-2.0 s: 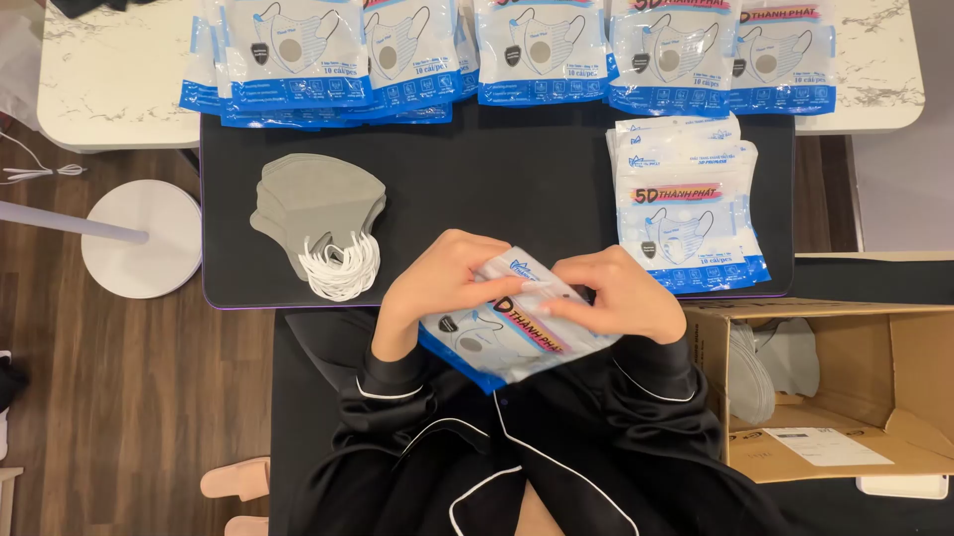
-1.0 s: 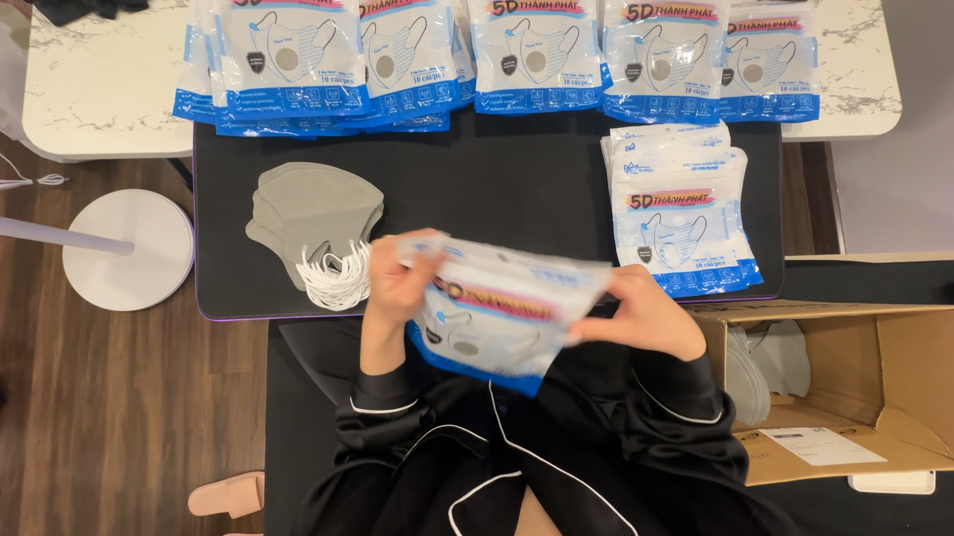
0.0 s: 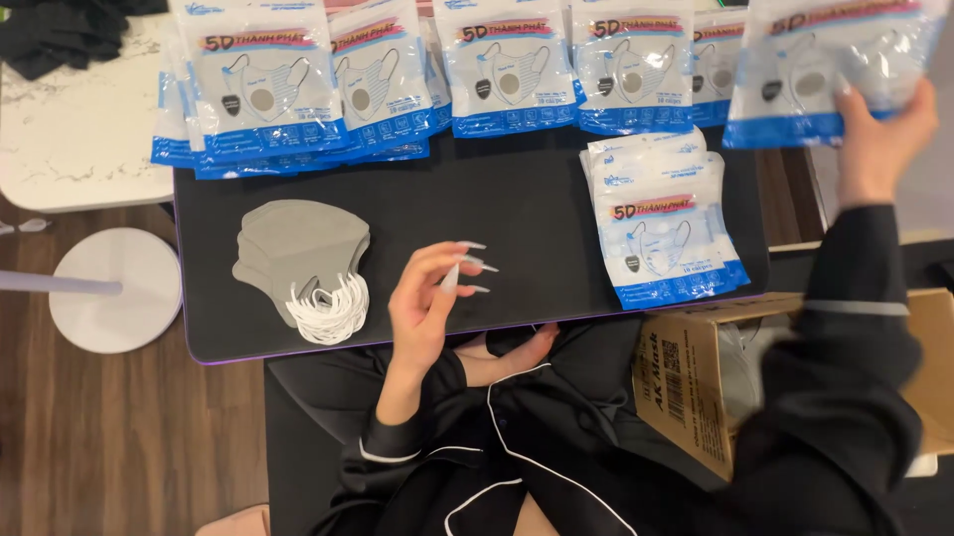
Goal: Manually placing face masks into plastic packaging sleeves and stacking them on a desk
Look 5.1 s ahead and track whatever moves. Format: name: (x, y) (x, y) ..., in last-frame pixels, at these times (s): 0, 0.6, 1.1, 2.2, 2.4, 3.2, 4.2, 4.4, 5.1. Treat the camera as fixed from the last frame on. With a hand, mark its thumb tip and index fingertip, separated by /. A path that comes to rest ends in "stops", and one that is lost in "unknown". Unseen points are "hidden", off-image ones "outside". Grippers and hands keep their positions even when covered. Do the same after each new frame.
blue and white mask package: (827, 63) (742, 59) stops
grey face mask: (303, 246) (303, 246) (288, 244) (475, 190) (479, 189) (477, 192) (480, 188) hidden hidden
grey face mask: hidden hidden hidden (299, 243) (299, 243) (287, 239) (369, 198) (462, 184) (475, 188)
left hand: (454, 275)/(465, 261) (264, 243)/(213, 264) (260, 242)/(242, 266) (456, 190)/(446, 178) (448, 199)/(441, 188) (267, 255)/(250, 276) (358, 225)/(303, 195) (440, 204)/(419, 173) (437, 212)/(396, 176)
right hand: (840, 87)/(879, 73) (733, 114)/(753, 97) (494, 236)/(491, 207) (493, 173)/(484, 165) (494, 168)/(489, 165) (495, 171)/(491, 168) (500, 170)/(492, 167) (504, 176)/(496, 169) (497, 174)/(493, 169)

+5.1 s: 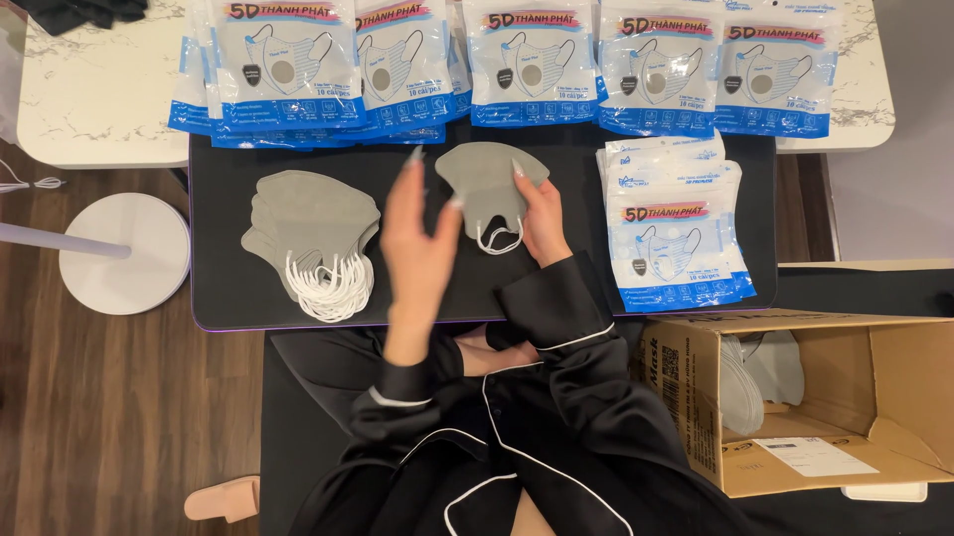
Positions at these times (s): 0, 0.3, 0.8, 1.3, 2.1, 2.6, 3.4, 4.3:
grey face mask: (315, 214) (315, 214) (315, 214) (278, 231) (215, 239) (410, 196) (486, 180) (489, 180)
left hand: (453, 203)/(415, 163) (286, 219)/(255, 253) (297, 224)/(264, 256) (253, 239)/(250, 251) (191, 257)/(161, 261) (395, 209)/(351, 190) (474, 190)/(432, 171) (270, 210)/(224, 236)

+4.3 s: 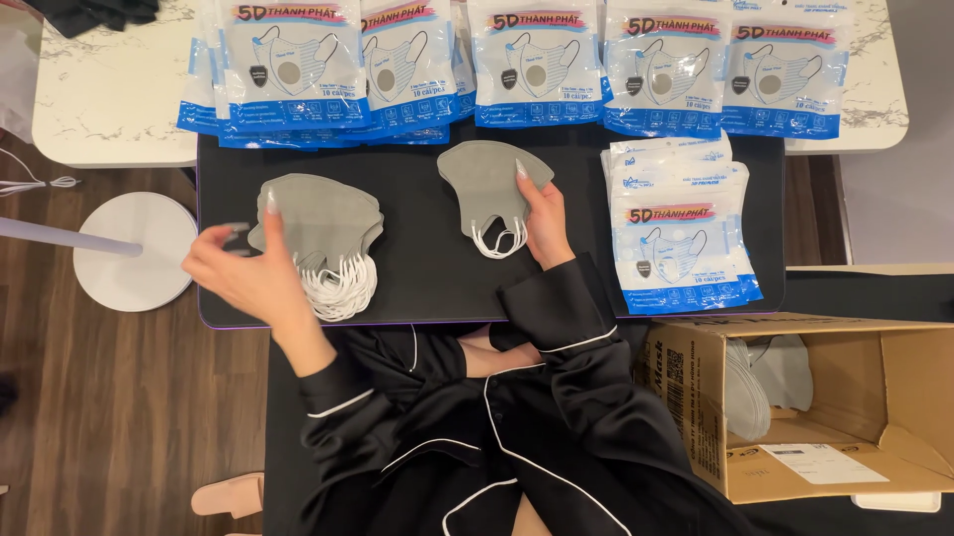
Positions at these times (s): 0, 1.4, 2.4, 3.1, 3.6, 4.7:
grey face mask: (320, 217) (291, 192) (475, 184) (484, 184) (480, 185) (496, 177)
grey face mask: hidden hidden (312, 219) (312, 219) (310, 223) (266, 230)
left hand: (277, 210)/(231, 234) (292, 229)/(206, 222) (456, 205)/(438, 181) (370, 211)/(339, 199) (293, 227)/(271, 248) (233, 246)/(199, 238)

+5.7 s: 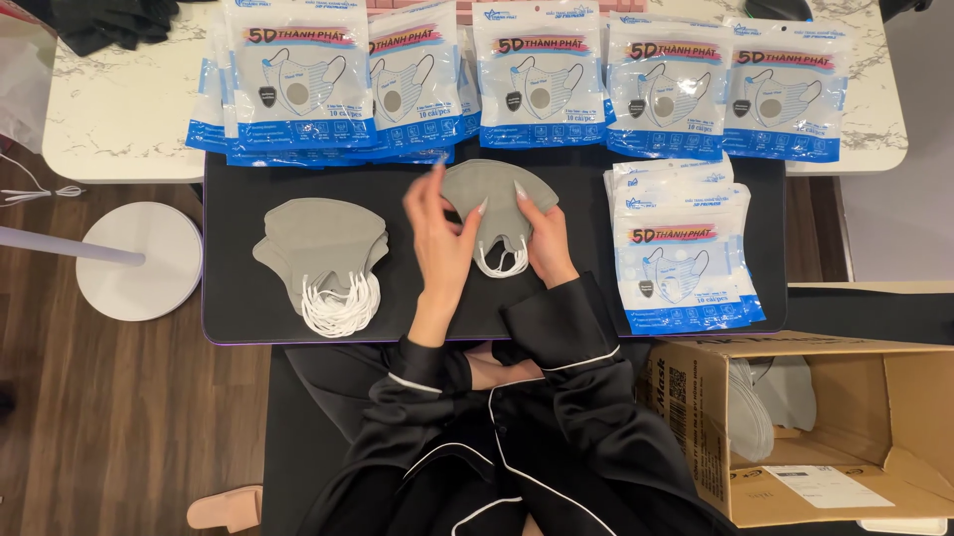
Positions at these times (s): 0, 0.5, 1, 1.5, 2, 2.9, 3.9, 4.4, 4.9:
grey face mask: (324, 241) (324, 241) (298, 247) (409, 226) (492, 198) (487, 198) (489, 200) (501, 202) hidden
grey face mask: hidden hidden hidden (317, 236) (317, 236) (317, 236) (278, 239) (402, 208) (479, 200)
left hand: (478, 210)/(437, 166) (308, 236)/(268, 265) (266, 251)/(269, 276) (380, 239)/(361, 260) (471, 198)/(457, 211) (311, 234)/(259, 264) (255, 257)/(256, 253) (374, 228)/(358, 203) (468, 215)/(453, 190)
right hand: (517, 190)/(514, 178) (517, 187)/(512, 181) (517, 188)/(512, 182) (519, 188)/(513, 184) (553, 180)/(522, 173) (512, 190)/(509, 182) stops

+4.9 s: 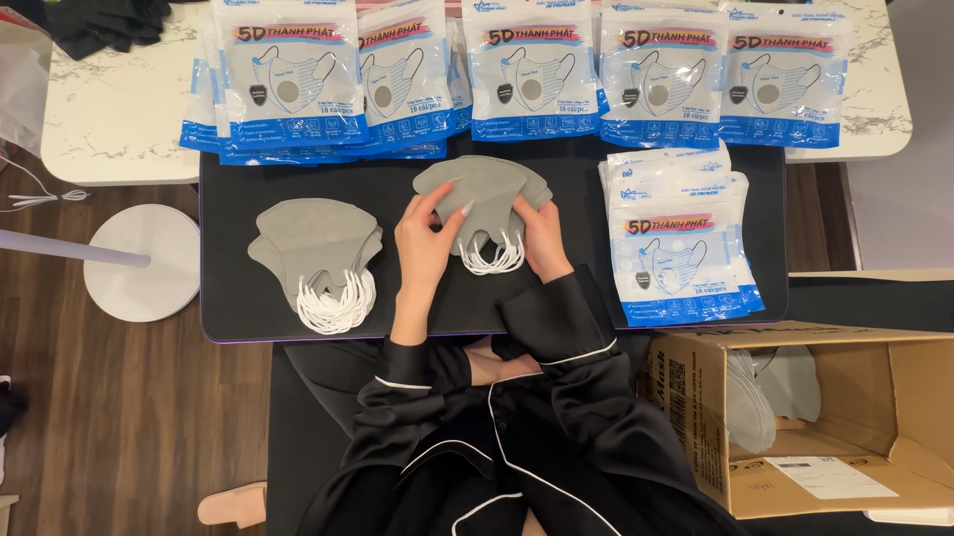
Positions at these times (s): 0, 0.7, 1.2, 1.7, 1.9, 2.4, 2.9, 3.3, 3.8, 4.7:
grey face mask: (316, 241) (316, 241) (316, 241) (296, 239) (282, 236) (276, 229) (464, 193) (477, 193) stops
grey face mask: hidden hidden hidden hidden hidden hidden (311, 240) (311, 240) (311, 240) (291, 238)
left hand: (465, 210)/(449, 184) (463, 221)/(423, 183) (318, 229)/(227, 230) (269, 237)/(257, 247) (256, 243)/(260, 241) (240, 246)/(262, 273) (466, 199)/(431, 179) (471, 203)/(435, 185) (409, 206)/(353, 179) (276, 222)/(233, 218)

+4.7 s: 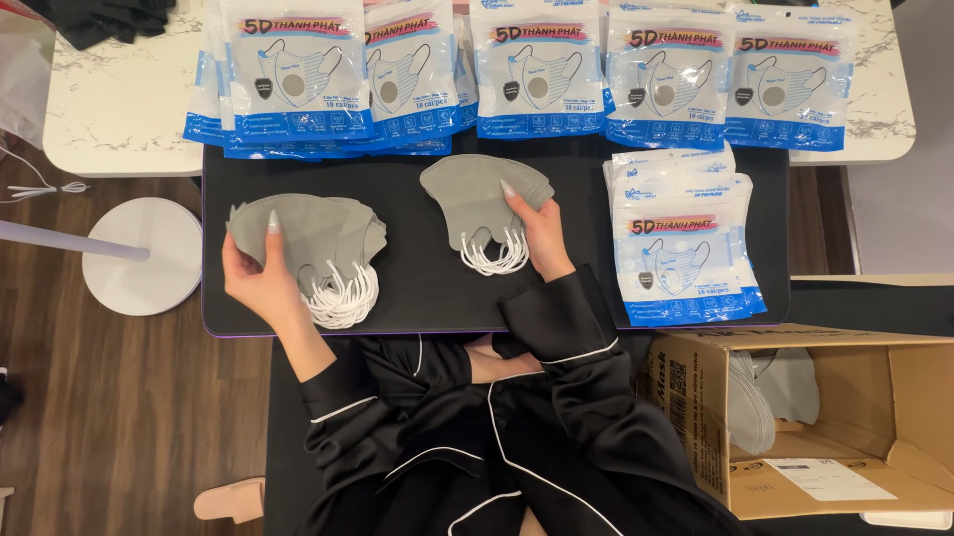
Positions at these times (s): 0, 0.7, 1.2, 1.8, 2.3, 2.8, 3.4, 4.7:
grey face mask: (298, 235) (303, 216) (471, 194) (487, 196) (478, 195) (480, 195) hidden hidden
grey face mask: hidden hidden (318, 240) (318, 240) (318, 240) (298, 242) (451, 205) (481, 217)
left hand: (284, 218)/(240, 214) (274, 227)/(193, 225) (465, 200)/(436, 168) (474, 207)/(440, 171) (335, 218)/(261, 211) (295, 225)/(242, 224) (444, 206)/(408, 175) (458, 209)/(456, 157)
right hand: (505, 184)/(503, 175) (506, 186)/(505, 176) (509, 189)/(509, 177) (500, 191)/(503, 176) (500, 186)/(502, 176) (501, 186)/(503, 176) (504, 187)/(505, 177) (499, 202)/(495, 193)

